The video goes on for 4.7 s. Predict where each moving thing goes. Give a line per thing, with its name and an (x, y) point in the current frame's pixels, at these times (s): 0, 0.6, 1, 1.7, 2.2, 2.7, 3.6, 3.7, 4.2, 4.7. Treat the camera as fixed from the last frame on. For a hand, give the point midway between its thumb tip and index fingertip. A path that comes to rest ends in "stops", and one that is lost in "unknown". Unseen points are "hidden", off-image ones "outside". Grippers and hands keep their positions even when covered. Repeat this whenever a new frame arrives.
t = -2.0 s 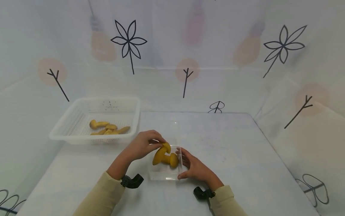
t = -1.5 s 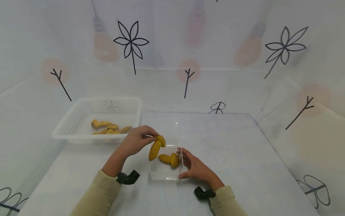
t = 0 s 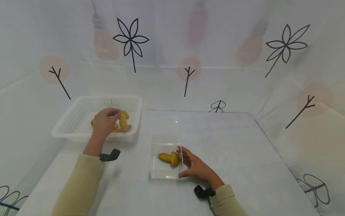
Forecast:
left hand: (123, 112) (124, 114) (127, 116) (132, 118) (140, 119) (153, 127) (173, 146) (174, 147) (180, 156) (182, 161)

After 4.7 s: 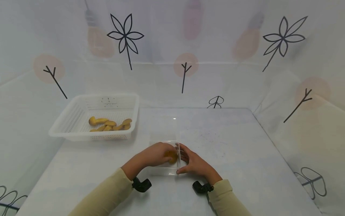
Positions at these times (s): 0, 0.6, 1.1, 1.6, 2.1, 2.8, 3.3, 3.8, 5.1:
yellow toy mushroom: (170, 156) (171, 159) (170, 158) (170, 158) (169, 155) (166, 148) (161, 139) (152, 129) (125, 117)
left hand: (180, 157) (180, 160) (179, 162) (178, 161) (177, 158) (174, 148) (167, 140) (158, 130) (130, 116)

